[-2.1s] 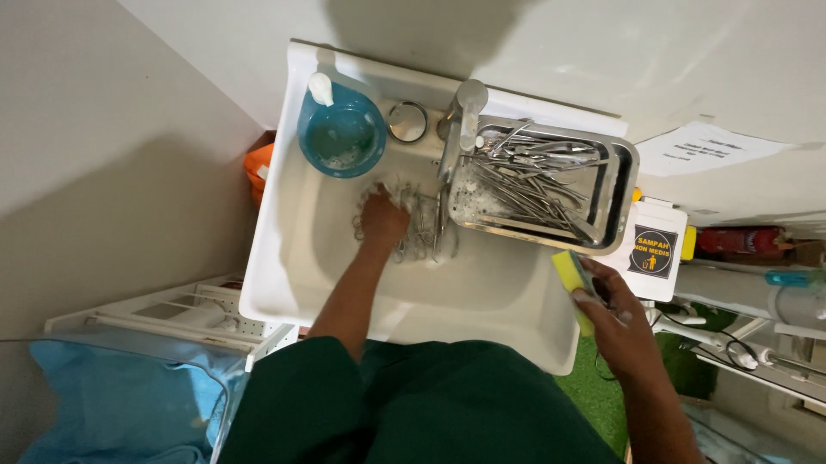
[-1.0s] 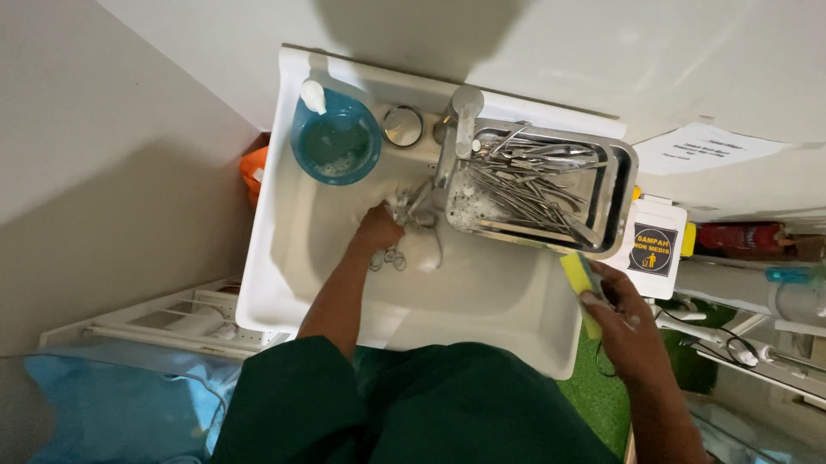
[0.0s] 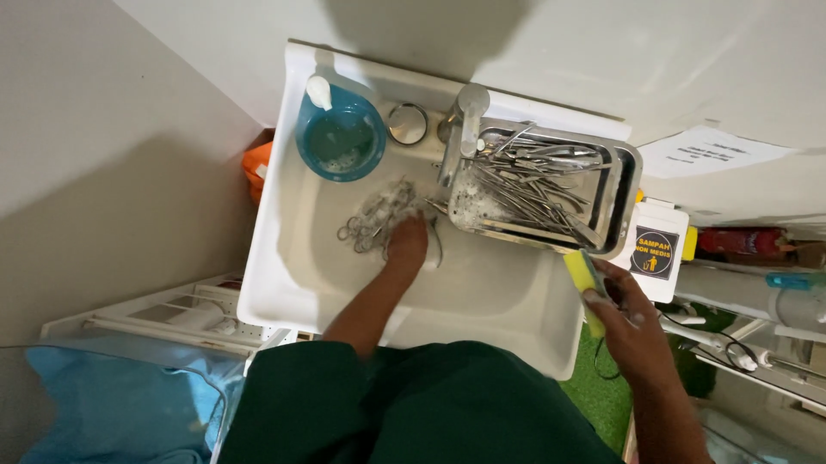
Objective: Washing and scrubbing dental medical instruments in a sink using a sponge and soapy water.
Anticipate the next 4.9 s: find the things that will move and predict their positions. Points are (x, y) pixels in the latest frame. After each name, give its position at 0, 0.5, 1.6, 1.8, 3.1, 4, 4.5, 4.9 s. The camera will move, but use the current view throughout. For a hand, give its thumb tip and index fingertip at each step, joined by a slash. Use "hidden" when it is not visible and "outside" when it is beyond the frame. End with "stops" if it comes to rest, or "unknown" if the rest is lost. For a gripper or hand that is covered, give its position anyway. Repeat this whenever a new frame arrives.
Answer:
yellow and green sponge: (585, 287) (585, 290) (582, 285) (582, 288) (586, 284) (569, 283) (554, 245) (584, 209)
bunch of steel scissors and clamps: (376, 219) (376, 219) (376, 219) (381, 211) (402, 217) stops
curved steel dental forceps: (434, 238) (443, 272) (366, 262) hidden hidden hidden hidden hidden
left hand: (418, 231)/(416, 218) (413, 264)/(410, 264) (404, 228)/(402, 218) (386, 210)/(386, 186) (401, 213)/(381, 188) (445, 229)/(442, 227) (451, 254)/(457, 235) (507, 213)/(518, 196)
right hand: (587, 296)/(592, 268) (587, 297)/(592, 269) (586, 294)/(590, 266) (586, 296)/(590, 268) (590, 294)/(594, 265) (573, 291)/(577, 264) (565, 248)/(567, 224) (600, 210)/(602, 192)

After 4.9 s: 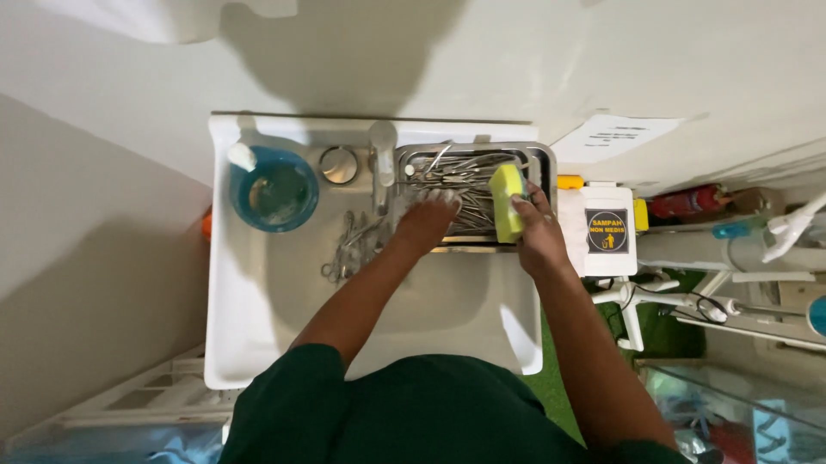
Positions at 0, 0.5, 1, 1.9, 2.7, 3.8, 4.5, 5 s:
yellow and green sponge: (507, 202) (459, 174) (486, 163) (521, 213) (464, 195) (492, 204) (598, 134) (519, 164)
slim steel dental instrument: hidden hidden (459, 197) (461, 175) (430, 225) (461, 186) (477, 218) (448, 220)
left hand: (447, 222)/(453, 204) (444, 218)/(444, 209) (458, 211)/(463, 207) (459, 200)/(471, 186) (425, 230)/(445, 220) (444, 216)/(457, 202) (444, 249)/(453, 241) (432, 255)/(443, 256)
right hand: (518, 199)/(520, 183) (475, 168)/(473, 158) (500, 156)/(495, 146) (530, 211)/(527, 194) (465, 231)/(466, 205) (493, 223)/(519, 152) (559, 154)/(619, 92) (484, 190)/(533, 125)

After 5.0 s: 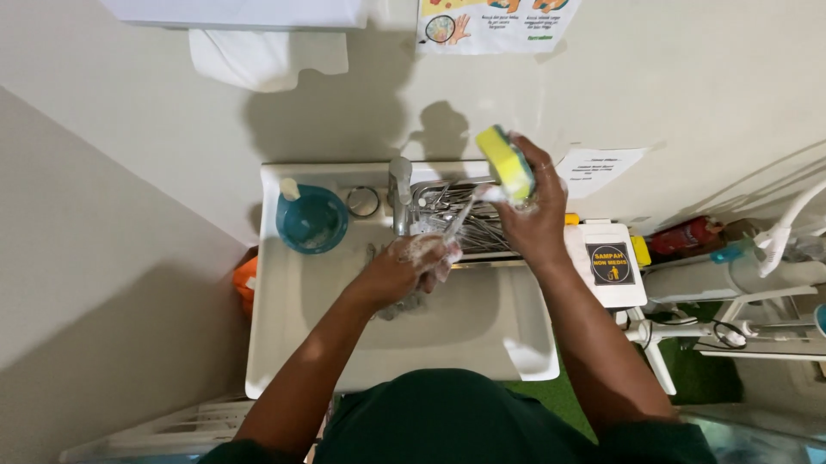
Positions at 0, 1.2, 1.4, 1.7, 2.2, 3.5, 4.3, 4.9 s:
yellow and green sponge: (506, 165) (442, 237) (443, 227) (443, 222) (440, 247) (489, 252) (540, 250) (509, 229)
slim steel dental instrument: (457, 222) (416, 245) (418, 243) (418, 242) (381, 202) (386, 272) hidden hidden
left hand: (447, 248)/(456, 254) (422, 276)/(430, 262) (425, 247)/(432, 258) (429, 252)/(433, 263) (392, 229)/(400, 216) (390, 284)/(391, 279) (441, 231)/(435, 229) (457, 233)/(453, 220)
right hand: (483, 188)/(512, 135) (445, 258)/(448, 232) (436, 252)/(440, 222) (435, 244)/(440, 219) (448, 273)/(433, 243) (490, 261)/(490, 236) (543, 252)/(542, 234) (509, 239)/(508, 216)

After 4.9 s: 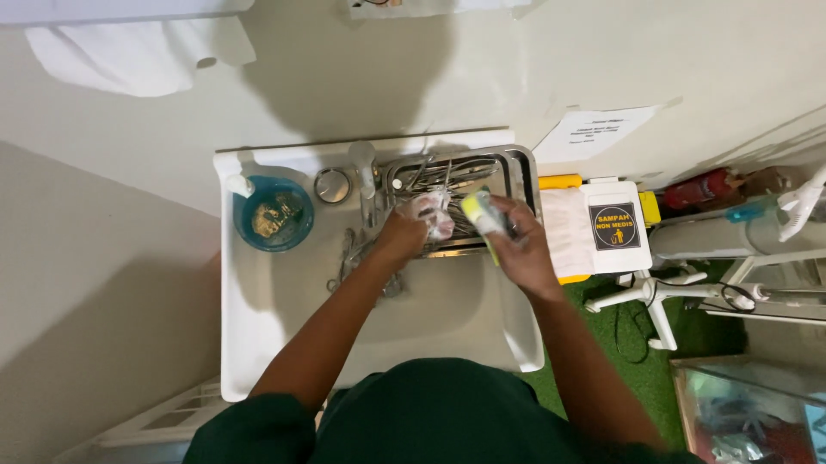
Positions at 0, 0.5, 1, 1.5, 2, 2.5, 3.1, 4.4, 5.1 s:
yellow and green sponge: (485, 219) (479, 151) (467, 165) (465, 164) (476, 177) (475, 194) (475, 228) (473, 221) (414, 202)
thin steel dental probe: (445, 188) (437, 212) (428, 218) (420, 215) (421, 212) (425, 216) (380, 216) (412, 209) (405, 167)
left hand: (434, 218)/(431, 203) (423, 250)/(432, 235) (412, 249)/(423, 233) (407, 251)/(418, 234) (406, 251)/(420, 234) (402, 249)/(419, 234) (391, 218)/(397, 209) (358, 234)/(399, 217) (378, 242)/(394, 232)
right hand: (485, 231)/(485, 205) (464, 174)/(464, 173) (452, 187)/(439, 186) (443, 184)/(443, 186) (479, 184)/(480, 138) (496, 167)/(472, 164) (483, 233)/(492, 201) (478, 224)/(461, 153) (417, 233)/(387, 218)

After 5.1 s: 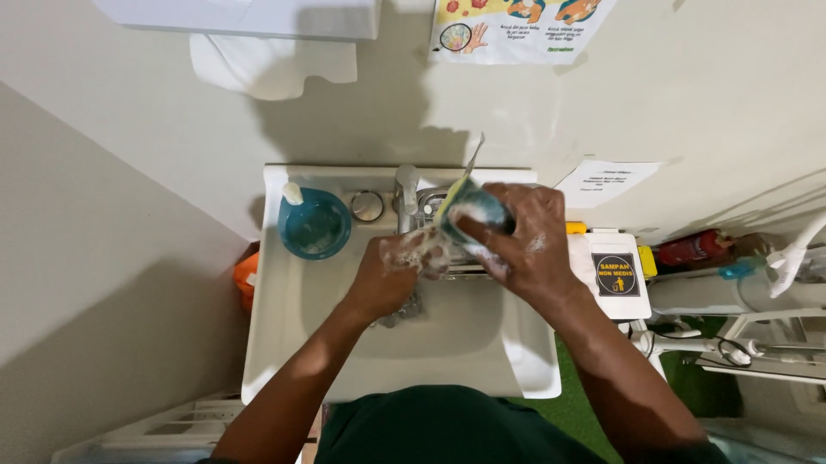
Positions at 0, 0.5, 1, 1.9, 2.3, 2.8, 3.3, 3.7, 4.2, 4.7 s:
yellow and green sponge: (472, 214) (505, 156) (503, 180) (478, 192) (484, 182) (544, 188) (525, 248) (557, 256) (566, 264) (567, 268)
bunch of steel scissors and clamps: (404, 305) (404, 305) (404, 305) (404, 305) (404, 305) (404, 305) (404, 305) (397, 280) (394, 278) (385, 282)
thin steel dental probe: (462, 184) (456, 209) (429, 213) (437, 219) (441, 213) (389, 254) (369, 275) hidden hidden hidden
left hand: (431, 249)/(444, 242) (427, 259)/(442, 244) (424, 228)/(432, 213) (426, 244)/(438, 230) (428, 244)/(435, 231) (396, 257)/(399, 243) (371, 294)/(370, 294) (377, 285)/(377, 282) (371, 274)/(369, 277) (356, 294)/(355, 287)
right hand: (467, 244)/(451, 223) (488, 186)/(510, 139) (493, 202)/(505, 168) (464, 210)/(466, 210) (470, 204)/(462, 192) (525, 210)/(539, 182) (514, 266)/(528, 232) (545, 269)/(560, 239) (553, 280)/(570, 255) (557, 283)/(570, 255)

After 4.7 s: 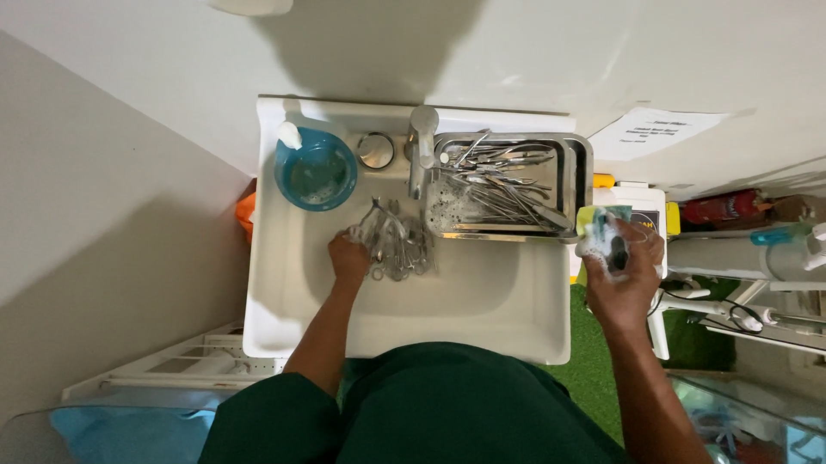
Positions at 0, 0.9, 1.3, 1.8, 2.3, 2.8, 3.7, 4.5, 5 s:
yellow and green sponge: (603, 237) (608, 235) (608, 240) (613, 241) (610, 241) (606, 240) (595, 246) (586, 209) (542, 191)
long steel dental pick: hidden hidden hidden hidden (487, 216) (517, 228) (524, 221) (587, 192) (532, 221)
left hand: (362, 243)/(361, 235) (370, 237)/(361, 242) (458, 188)/(456, 175) (463, 174)/(461, 175) (467, 175)/(461, 178) (494, 133)/(484, 122) (493, 233)/(492, 220) (548, 209)/(552, 219) (489, 244)/(501, 227)
right hand: (588, 252)/(610, 223) (594, 250)/(616, 222) (592, 253)/(618, 226) (596, 254)/(623, 230) (596, 256)/(619, 229) (592, 255)/(615, 228) (584, 258)/(602, 233) (617, 208)/(585, 190) (579, 176)/(539, 165)

